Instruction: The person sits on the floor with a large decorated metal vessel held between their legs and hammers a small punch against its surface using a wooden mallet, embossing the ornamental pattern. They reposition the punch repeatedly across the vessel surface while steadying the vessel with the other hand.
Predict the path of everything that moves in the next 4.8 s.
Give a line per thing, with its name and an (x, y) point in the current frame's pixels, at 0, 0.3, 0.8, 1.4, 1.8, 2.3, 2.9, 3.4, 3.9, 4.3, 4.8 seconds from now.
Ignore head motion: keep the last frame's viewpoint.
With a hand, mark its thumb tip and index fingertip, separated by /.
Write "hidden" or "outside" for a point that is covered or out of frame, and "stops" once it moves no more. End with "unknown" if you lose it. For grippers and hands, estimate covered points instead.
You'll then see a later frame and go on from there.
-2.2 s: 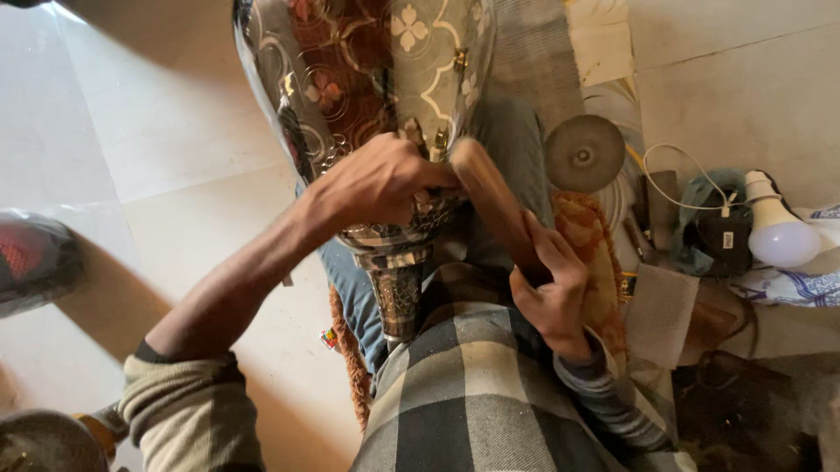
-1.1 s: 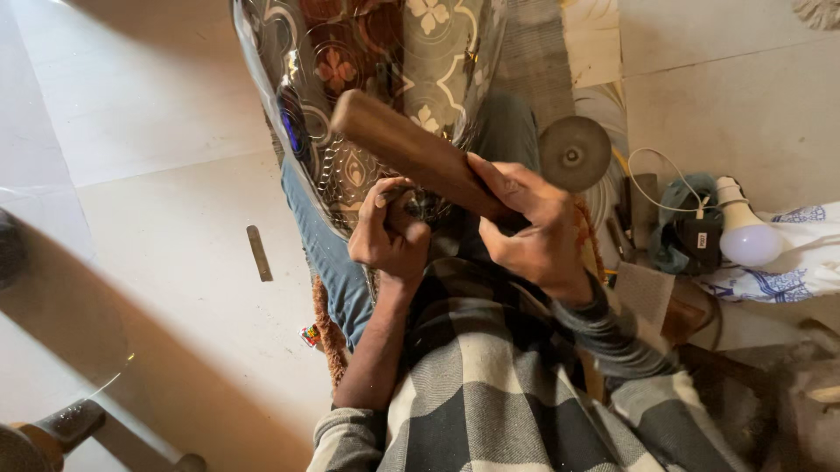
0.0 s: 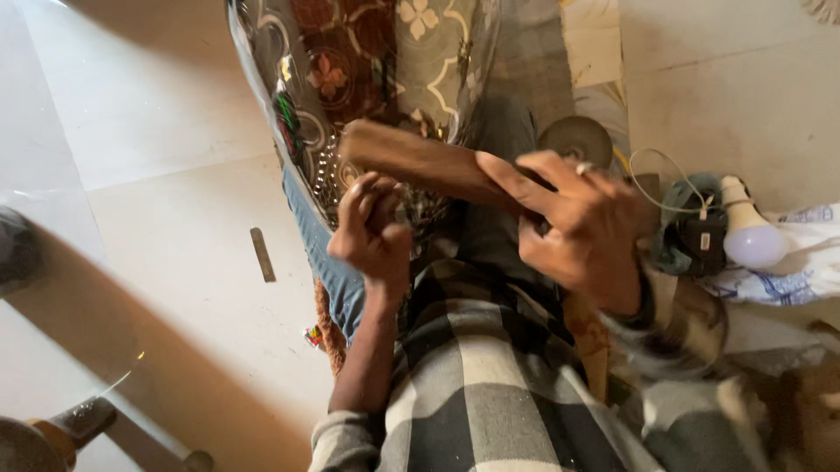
wooden mallet stick: (479, 181) (462, 173) (433, 189) (549, 221) (513, 213) (492, 132) (520, 193) (551, 139) (511, 132) (551, 117) (555, 185)
small metal punch: (381, 191) (388, 201) (357, 172) (314, 134) (381, 107) (397, 120) (441, 136) (436, 126) (413, 116) (416, 115) (307, 108)
left hand: (376, 216)/(370, 185) (381, 209)/(384, 188) (406, 216)/(401, 214) (339, 154)/(315, 124) (390, 132)/(390, 89) (389, 128)/(396, 104) (408, 123)/(450, 125) (391, 135)/(436, 122) (388, 129)/(411, 98) (391, 129)/(415, 104) (315, 115)/(291, 90)
right hand: (529, 213)/(489, 161) (508, 216)/(491, 158) (463, 181)/(392, 171) (522, 267)/(526, 254) (498, 273)/(499, 263) (560, 180)/(541, 94) (522, 256)/(538, 218) (551, 222)/(586, 184) (547, 193)/(549, 130) (574, 193)/(574, 137) (526, 263)/(525, 250)

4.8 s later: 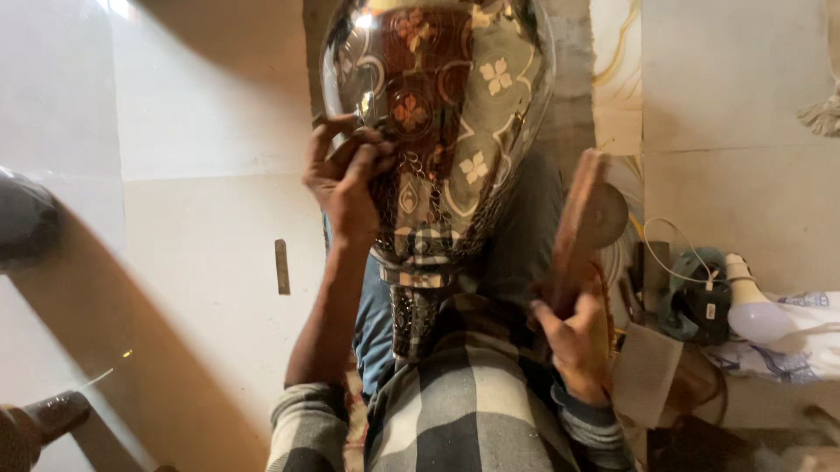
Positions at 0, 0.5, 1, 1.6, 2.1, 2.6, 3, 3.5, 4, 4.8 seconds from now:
wooden mallet stick: (575, 239) (542, 247) (487, 141) (451, 83) (561, 86) (583, 123) (545, 215) (565, 232) (555, 217) (542, 212)
small metal punch: (361, 136) (360, 142) (400, 125) (403, 128) (460, 111) (475, 130) (489, 135) (487, 147) (482, 147) (463, 132)
left hand: (366, 143)/(350, 119) (374, 159)/(357, 134) (406, 149)/(397, 109) (411, 120)/(417, 96) (432, 121)/(460, 108) (456, 122)/(478, 127) (451, 129)/(488, 129) (477, 143)/(501, 141) (473, 153)/(497, 147) (452, 130)/(471, 135)
right hand: (540, 309)/(541, 296) (518, 293)/(522, 268) (526, 214)/(532, 155) (514, 93)/(434, 41) (568, 155)/(564, 70) (563, 206)/(586, 141) (526, 275)/(536, 254) (533, 268)/(552, 242) (538, 269)/(553, 245) (546, 282)/(565, 234)

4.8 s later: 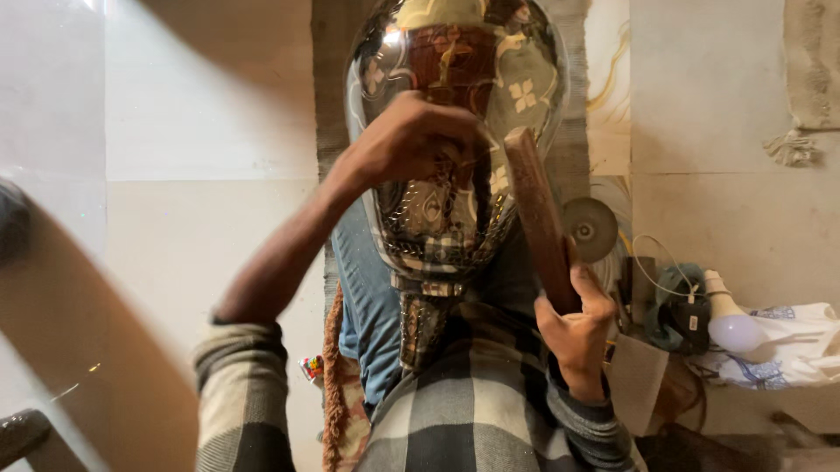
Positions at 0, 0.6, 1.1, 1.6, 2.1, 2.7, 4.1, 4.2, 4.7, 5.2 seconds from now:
wooden mallet stick: (543, 226) (534, 237) (543, 219) (535, 192) (550, 194) (554, 209) (448, 88) (420, 77) (399, 69) (479, 76)
small metal punch: (472, 147) (328, 201) hidden hidden hidden (299, 172) (411, 164) (409, 154) (394, 162) (378, 160)
left hand: (461, 144)/(481, 149) (320, 178)/(333, 185) (343, 21)/(347, 1) unknown
right hand: (547, 294)/(565, 247) (510, 259)/(504, 260) (509, 248)/(508, 232) (517, 195)/(506, 190) (524, 214)/(508, 199) (509, 257)/(515, 240) (468, 114)/(398, 58) (481, 109)/(404, 51) (451, 89)/(379, 48) (505, 135)/(458, 54)

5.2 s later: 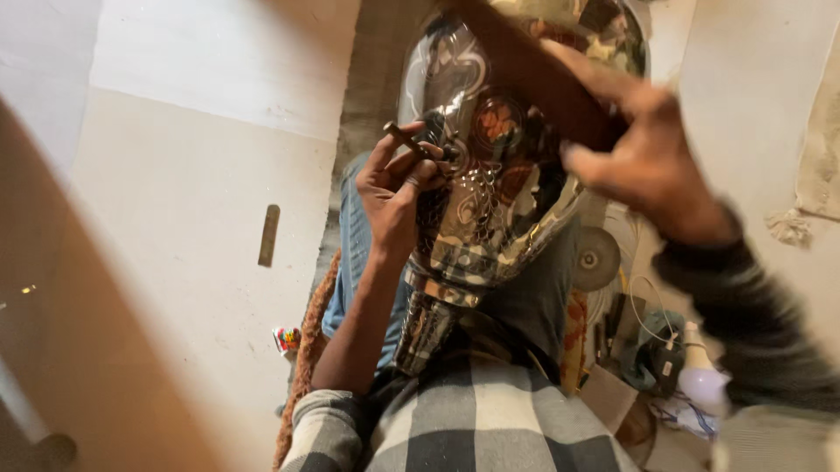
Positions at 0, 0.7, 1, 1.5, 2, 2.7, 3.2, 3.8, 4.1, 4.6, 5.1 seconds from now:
wooden mallet stick: (558, 85) (527, 151) (543, 133) (497, 127) (589, 143) (558, 212) (563, 239) (571, 247) (608, 208) (552, 166) (504, 97)
small metal punch: (411, 142) (434, 179) (443, 186) (456, 176) (490, 187) (477, 194) (494, 193) (498, 207) (494, 194) (478, 178) (442, 171)
left hand: (431, 168)/(422, 128) (440, 192)/(434, 161) (443, 189)/(440, 170) (452, 188)/(463, 169) (468, 193)/(490, 174) (458, 196)/(489, 182) (471, 187)/(504, 183) (466, 198)/(511, 198) (469, 196)/(503, 185) (461, 187)/(482, 167) (440, 184)/(443, 158)
right hand: (565, 154)/(543, 56) (580, 206)/(554, 137) (537, 168)/(488, 96) (557, 183)/(496, 113) (597, 226)/(597, 148) (598, 273)/(589, 199) (542, 303)/(557, 270) (572, 295)/(596, 262) (601, 263)/(627, 206) (597, 233)/(579, 152) (565, 156)/(509, 85)

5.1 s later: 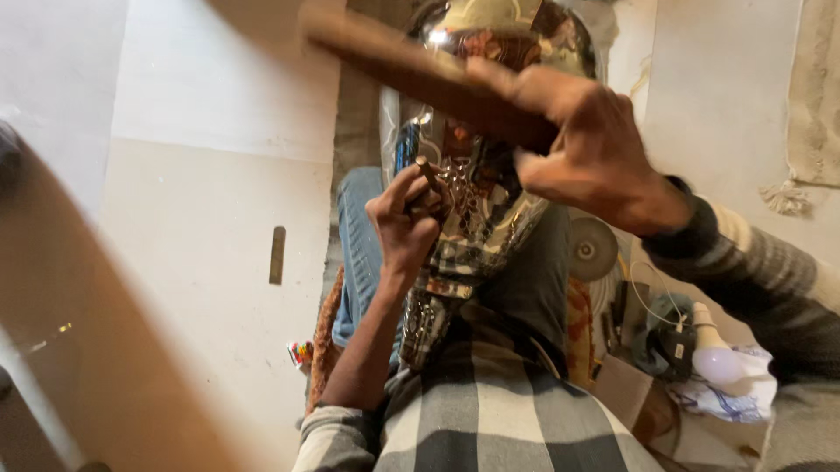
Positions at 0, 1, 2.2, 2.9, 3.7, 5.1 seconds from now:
wooden mallet stick: (472, 100) (566, 145) (597, 260) (540, 179) (516, 141) (471, 112)
small metal punch: (432, 177) (426, 157) (482, 196) (463, 175) (428, 175) (420, 166)
left hand: (431, 189)/(430, 164) (431, 177)/(434, 154) (455, 183)/(492, 187) (446, 181)/(467, 164) (423, 180)/(431, 148) (422, 180)/(422, 157)
right hand: (538, 147)/(474, 88) (546, 225)/(559, 186) (564, 287)/(581, 255) (576, 224)/(578, 182) (546, 162)/(496, 93) (501, 137)/(440, 92)

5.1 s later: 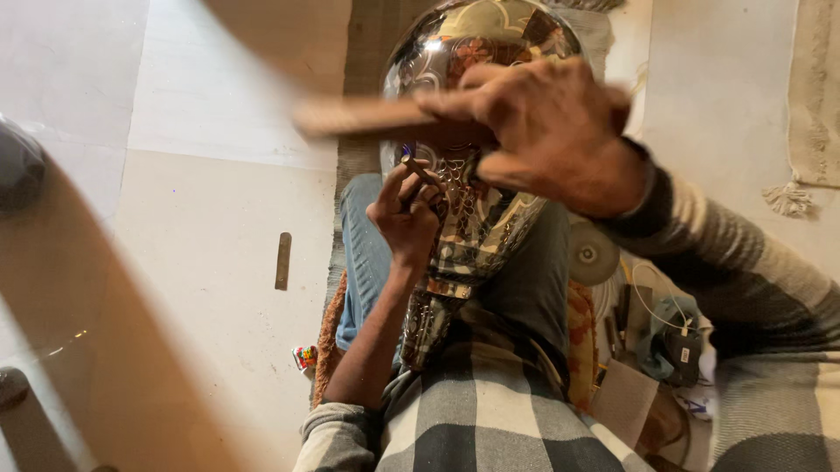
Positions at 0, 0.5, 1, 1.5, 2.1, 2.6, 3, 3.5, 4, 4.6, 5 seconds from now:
wooden mallet stick: (466, 118) (501, 126) (532, 192) (458, 115) (367, 425) (527, 364) (590, 239) (549, 256) (554, 188) (553, 178) (570, 181)
small metal punch: (420, 172) (463, 179) (442, 176) (421, 174) (400, 183) (389, 171) (391, 164) (370, 128) hidden hidden hidden
left hand: (422, 186)/(422, 163) (448, 177)/(464, 168) (450, 176)/(472, 177) (423, 194)/(424, 172) (412, 195)/(405, 171) (407, 192)/(397, 170) (407, 181)/(393, 157) (364, 133)/(375, 122) outside (376, 15)/(386, 4) (365, 37)/(395, 30)
right hand: (495, 141)/(436, 100) (552, 189)/(521, 124) (575, 232)/(572, 175) (465, 170)/(419, 109) (374, 305)/(336, 287) (428, 324)/(487, 293) (620, 272)/(624, 218) (525, 276)/(523, 265) (555, 160)/(545, 152) (572, 147)/(554, 143) (591, 159)/(562, 151)

